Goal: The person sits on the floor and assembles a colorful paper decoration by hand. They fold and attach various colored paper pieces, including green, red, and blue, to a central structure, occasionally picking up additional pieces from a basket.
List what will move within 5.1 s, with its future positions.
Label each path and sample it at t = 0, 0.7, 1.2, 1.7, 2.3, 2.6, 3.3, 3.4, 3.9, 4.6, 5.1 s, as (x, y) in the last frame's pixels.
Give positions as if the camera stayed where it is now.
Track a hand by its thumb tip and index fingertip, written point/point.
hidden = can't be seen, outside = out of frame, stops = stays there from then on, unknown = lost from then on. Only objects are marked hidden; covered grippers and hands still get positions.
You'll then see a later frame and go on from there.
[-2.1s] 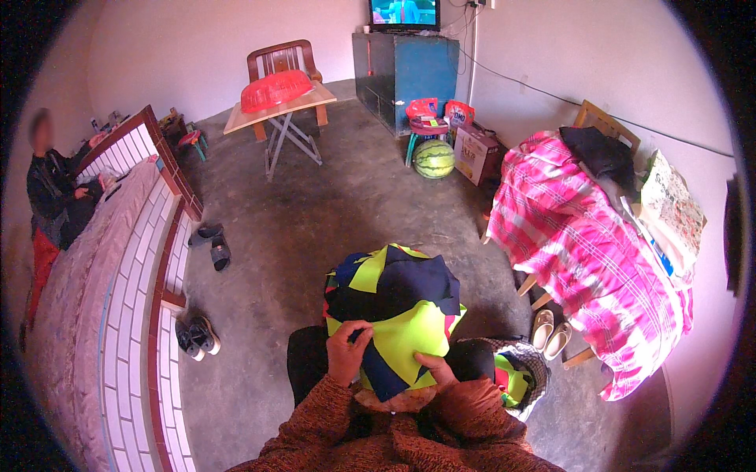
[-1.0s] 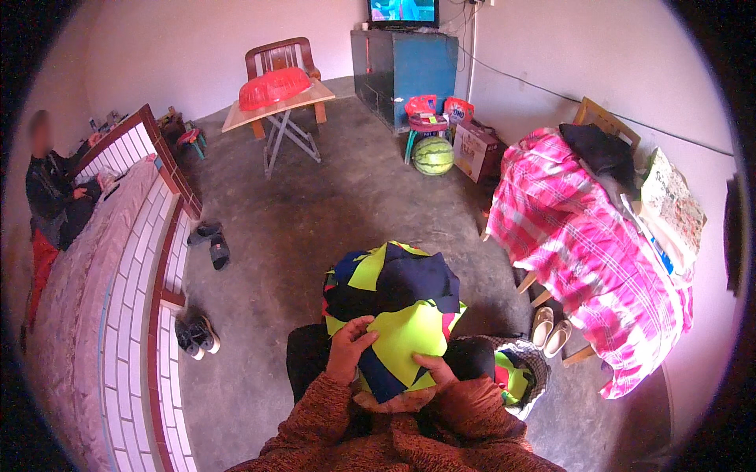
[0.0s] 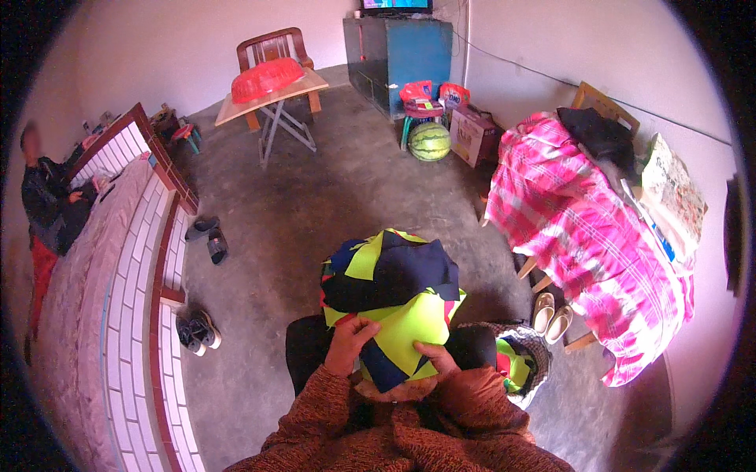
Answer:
blue and lime fabric piece: (385, 361) (406, 330) (400, 331) (405, 337) (402, 325) (380, 297) (361, 278) (359, 277) (347, 282) (317, 280) (317, 280)
lime green fabric piece: hidden hidden hidden (431, 359) (410, 354) (416, 339) (482, 312) (487, 286) (425, 265) (385, 305) (378, 291)
lime green fabric piece: hidden hidden hidden hidden hidden hidden hidden hidden hidden (426, 284) (401, 285)
peach floral cloth: (398, 391) (415, 371) (410, 371) (410, 376) (403, 375) (419, 382) (477, 366) (483, 344) (427, 309) (387, 353) (372, 354)
left hand: (378, 325)/(376, 330) (384, 326)/(378, 318) (387, 328)/(376, 312) (389, 336)/(403, 318) (395, 327)/(399, 312) (373, 292)/(373, 275) (359, 286)/(353, 268) (354, 287)/(345, 269) (344, 293)/(324, 275) (409, 311)/(405, 292) (399, 315)/(401, 289)
right hand: (415, 343)/(402, 336) (454, 322)/(419, 313) (448, 324)/(414, 314) (439, 328)/(419, 318) (435, 349)/(416, 318) (429, 342)/(419, 322) (491, 327)/(480, 304) (501, 300)/(479, 278) (429, 273)/(428, 265) (407, 314)/(413, 292) (367, 355)/(371, 302)

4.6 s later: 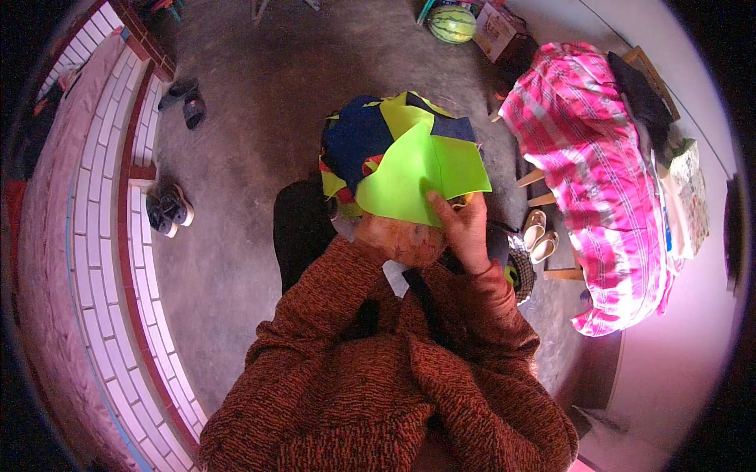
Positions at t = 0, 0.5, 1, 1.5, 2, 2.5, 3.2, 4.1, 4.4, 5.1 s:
lime green fabric piece: (408, 179) (412, 161) (508, 155) (423, 141) (435, 142) (435, 142) (435, 142) hidden hidden hidden
lime green fabric piece: (463, 165) (434, 159) (402, 154) (297, 125) (357, 133) (417, 162) (509, 164) (423, 134) (424, 134) (452, 117)
peach floral cloth: (402, 240) (390, 240) (393, 214) (319, 194) (361, 209) (389, 233) (352, 202) (357, 193) (361, 198) (402, 137)
lime green fabric piece: hidden hidden hidden hidden hidden hidden (352, 143) (346, 138) (357, 142) (413, 169)
long white fabric piece: hidden hidden hidden hidden hidden hidden (345, 116) (329, 117) (340, 119) (433, 149)
orange-red insole-shaped piece: hidden (366, 163) (346, 156) (247, 161) (298, 155) (358, 167) (295, 144) (299, 146) (307, 148) (415, 164)
left hand: (437, 192)/(436, 168) (432, 196)/(437, 164) (354, 176)/(390, 155) (254, 182)/(276, 155) (291, 186)/(335, 148) (348, 203)/(394, 178) (290, 182)/(324, 162) (302, 195)/(331, 166) (310, 181)/(349, 162) (445, 209)/(450, 168)
right hand: (433, 195)/(443, 170) (386, 241)/(404, 173) (521, 168)/(516, 147) (443, 178)/(439, 162) (441, 195)/(448, 160) (428, 211)/(416, 168) (539, 166)/(527, 156) (429, 149)/(435, 118) (423, 154)/(433, 126) (453, 187)/(436, 167)

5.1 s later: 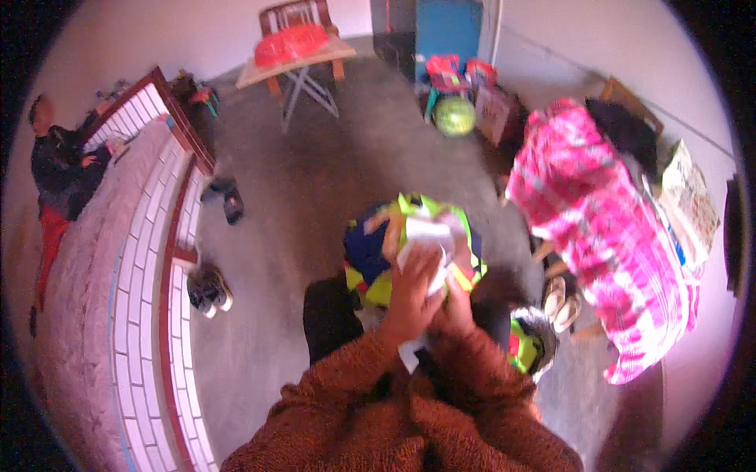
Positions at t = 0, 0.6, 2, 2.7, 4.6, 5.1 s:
peach floral cloth: (399, 236) (441, 316) hidden hidden (488, 314) (475, 320)
lime green fabric piece: (406, 259) (453, 274) (457, 238) stops
long white fabric piece: (425, 242) (425, 238) (443, 289) (484, 303) (406, 208) (401, 213)
small white fabric piece: hidden hidden (456, 256) (532, 266) (534, 273) (521, 263)
rounded lime green fabric piece: hidden hidden hidden (444, 265) (486, 280) (469, 282)
orange-red insole-shaped piece: (413, 256) (480, 260) (485, 275) hidden (470, 298) (452, 307)
left hand: (439, 289)/(438, 255) (406, 262)/(414, 251) (424, 277)/(417, 276) (400, 289)/(402, 290) (375, 230)/(390, 213) (409, 256)/(406, 223)
right hand: (446, 271)/(433, 256) (473, 264)/(455, 250) (459, 282)/(456, 268) (519, 264)/(504, 249) (520, 277)/(495, 263) (507, 276)/(498, 263)

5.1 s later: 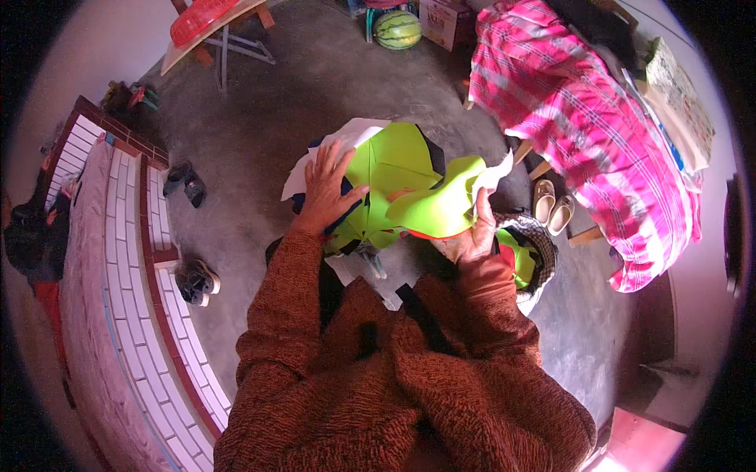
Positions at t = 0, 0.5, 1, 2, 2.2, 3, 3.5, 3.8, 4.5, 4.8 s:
peach floral cloth: (455, 247) (424, 262) (432, 264) (443, 267) (439, 266) (437, 238) (470, 223) (465, 221) (412, 222) (424, 247)
long white fabric piece: (337, 144) (320, 156) stops
small white fabric piece: (496, 173) (427, 193) (362, 192) (355, 180) (355, 180) (355, 180) hidden hidden hidden hidden
rounded lime green fabric piece: (439, 203) (395, 228) (396, 234) (385, 271) (379, 266) (294, 205) (332, 187) (333, 187) (323, 186) (323, 186)
orange-red insole-shaped piece: (425, 235) (456, 198) (444, 207) (453, 198) (455, 195) (451, 222) (474, 227) (469, 225) (436, 233) (439, 213)
left hand: (364, 188)/(352, 152) (421, 217)/(406, 201) (343, 186)/(350, 171) (409, 228)/(414, 204) (405, 226)/(409, 200) (281, 183)/(274, 171) (366, 226)/(369, 193) (375, 228)/(368, 208) (413, 224)/(422, 209) (393, 224)/(397, 208)
right hand: (482, 191)/(469, 176) (436, 202)/(418, 192) (432, 203)/(414, 193) (437, 209)/(438, 195) (426, 210)/(432, 197) (458, 198)/(465, 191) (495, 192)/(489, 188) (494, 191)/(482, 187) (463, 203)/(461, 190) (483, 195)/(467, 175)

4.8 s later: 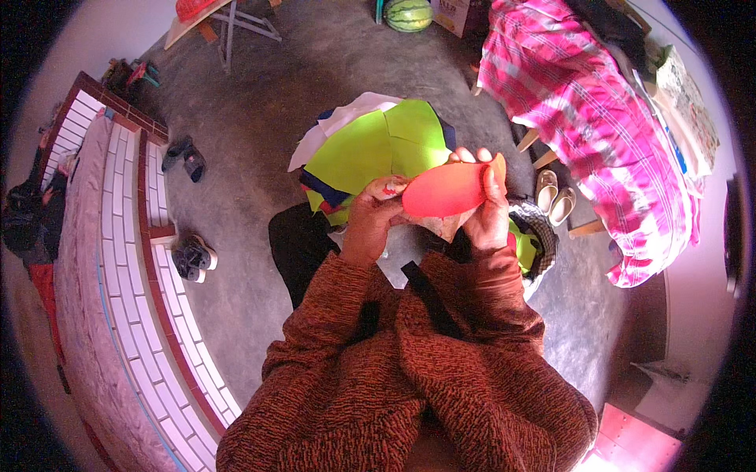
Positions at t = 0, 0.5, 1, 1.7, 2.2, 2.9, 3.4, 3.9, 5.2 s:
peach floral cloth: (435, 222) (360, 179) (347, 182) (402, 132) (390, 170) (386, 160) (382, 166) (356, 166) (356, 166)
orange-red insole-shaped piece: (451, 189) (506, 171) (418, 146) (446, 154) (443, 150) (425, 147) stops
left hand: (405, 198)/(409, 181) (348, 183)/(343, 160) (318, 177)/(316, 159) (368, 128)/(364, 93) (364, 169)/(356, 137) (376, 149)/(375, 124) (388, 153)/(385, 126) (382, 153)/(378, 125) (387, 153)/(376, 127)
right hand: (497, 172)/(482, 152) (512, 154)/(526, 136) (393, 198)/(395, 145) (389, 193)/(395, 153) (398, 194)/(396, 159) (392, 196)/(394, 154) (541, 181)/(529, 163) (517, 259)/(523, 258) (480, 260)/(491, 261)

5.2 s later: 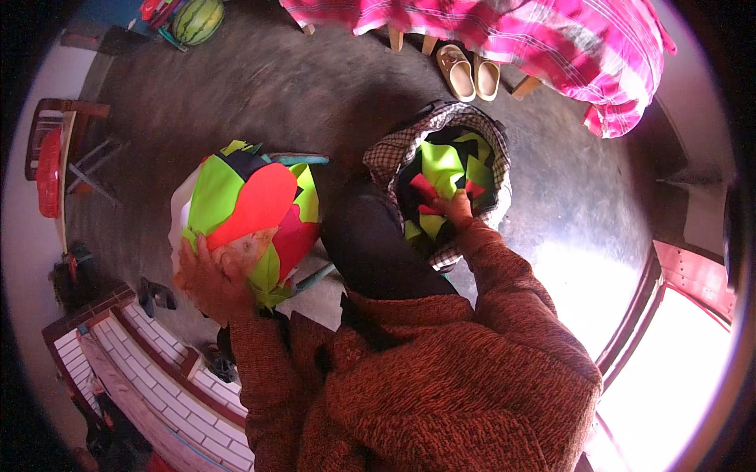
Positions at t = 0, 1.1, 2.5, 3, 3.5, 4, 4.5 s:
bunch of lime and red fabric scraps: (444, 177) (502, 183) (419, 262) (444, 209) (437, 223) (454, 268) (405, 258)
large lime green fabric piece: hidden (490, 142) (414, 246) (465, 274) (466, 306) (319, 311) (218, 206)
left hand: (225, 251)/(199, 234) (232, 244)/(203, 226) (410, 318)/(409, 297) (430, 328)/(435, 322) (430, 376)/(436, 360) (284, 319)/(288, 289) (204, 229)/(188, 223)
right hand: (433, 201)/(445, 191) (539, 169)/(512, 115) (442, 195)/(414, 189) (453, 206)/(434, 194) (448, 207)/(434, 190) (429, 217)/(418, 200) (418, 237)/(410, 216)

